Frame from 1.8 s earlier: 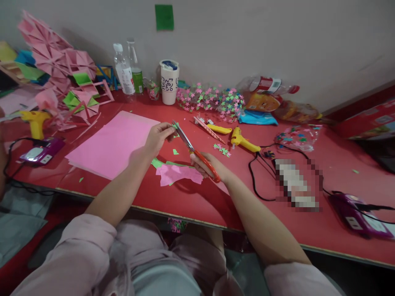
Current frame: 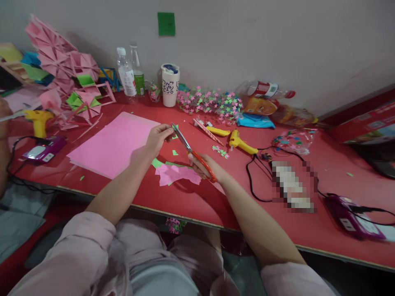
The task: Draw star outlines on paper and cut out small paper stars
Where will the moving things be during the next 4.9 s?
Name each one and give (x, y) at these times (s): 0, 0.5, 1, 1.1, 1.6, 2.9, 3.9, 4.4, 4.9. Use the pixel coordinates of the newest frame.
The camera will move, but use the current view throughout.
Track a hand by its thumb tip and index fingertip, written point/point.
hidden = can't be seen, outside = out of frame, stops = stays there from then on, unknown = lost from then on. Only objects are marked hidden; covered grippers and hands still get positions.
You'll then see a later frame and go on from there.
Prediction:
red-handled scissors: (194, 154) (194, 153) (194, 153) (194, 153) (193, 152) (191, 154) (198, 148) stops
small green paper star: (175, 127) (175, 128) (175, 128) (174, 127) (175, 126) (174, 126) (186, 145) (191, 152) (191, 152)
left hand: (173, 129)/(173, 134) (173, 130)/(173, 134) (172, 129)/(172, 133) (171, 128)/(171, 131) (172, 129)/(172, 132) (172, 129)/(171, 132) (186, 152)/(187, 154) (175, 153)/(174, 149) (164, 138)/(164, 138)

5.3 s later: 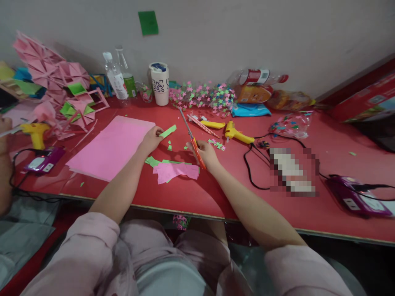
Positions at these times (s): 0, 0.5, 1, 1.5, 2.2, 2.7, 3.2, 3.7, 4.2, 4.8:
red-handled scissors: (193, 141) (207, 131) (203, 133) (186, 146) (186, 148) (188, 145) (186, 146) stops
green paper strip: (168, 132) (184, 141) (178, 141) (152, 123) (158, 125) (162, 128) stops
left hand: (162, 138)/(163, 133) (175, 142)/(178, 138) (183, 143)/(184, 148) (157, 121)/(160, 123) (164, 123)/(166, 129) (161, 123)/(161, 121) (167, 126)/(166, 128) stops
right hand: (184, 143)/(196, 150) (196, 141)/(200, 144) (191, 141)/(196, 146) (177, 155)/(191, 157) (177, 153)/(189, 159) (180, 148)/(191, 155) (178, 153)/(191, 157) (178, 150)/(186, 158) stops

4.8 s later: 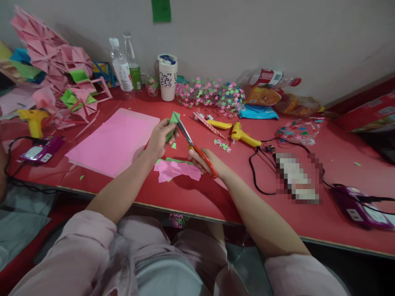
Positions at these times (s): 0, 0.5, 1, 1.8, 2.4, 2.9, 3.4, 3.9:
green paper strip: (173, 125) (173, 125) (173, 125) (173, 125) (172, 128) (177, 129) stops

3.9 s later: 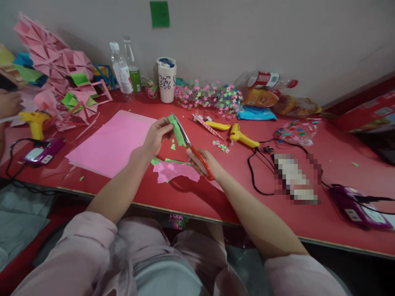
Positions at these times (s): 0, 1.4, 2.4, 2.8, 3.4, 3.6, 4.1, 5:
green paper strip: (177, 131) (163, 115) (156, 119) (156, 119) (157, 118) (157, 119) (156, 115) (157, 115)
left hand: (174, 125)/(171, 128) (166, 117)/(167, 121) (166, 121)/(166, 125) (166, 121)/(167, 127) (167, 120)/(167, 124) (167, 120)/(167, 124) (166, 120)/(167, 125) (166, 121)/(166, 127)

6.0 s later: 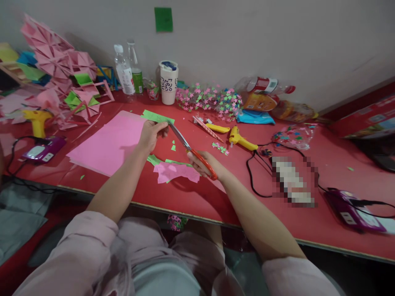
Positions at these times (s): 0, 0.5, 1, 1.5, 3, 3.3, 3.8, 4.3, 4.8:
green paper strip: (158, 118) (163, 123) (166, 125) (166, 125) (159, 109) stops

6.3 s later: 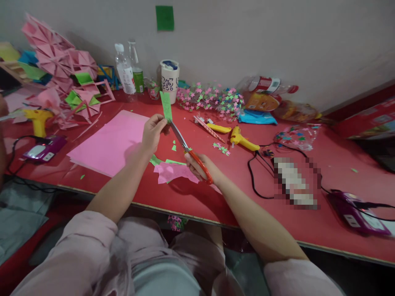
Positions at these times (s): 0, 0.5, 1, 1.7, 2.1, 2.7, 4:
green paper strip: (166, 106) (166, 107) (166, 107) (160, 112) (161, 113) (162, 115) (176, 112)

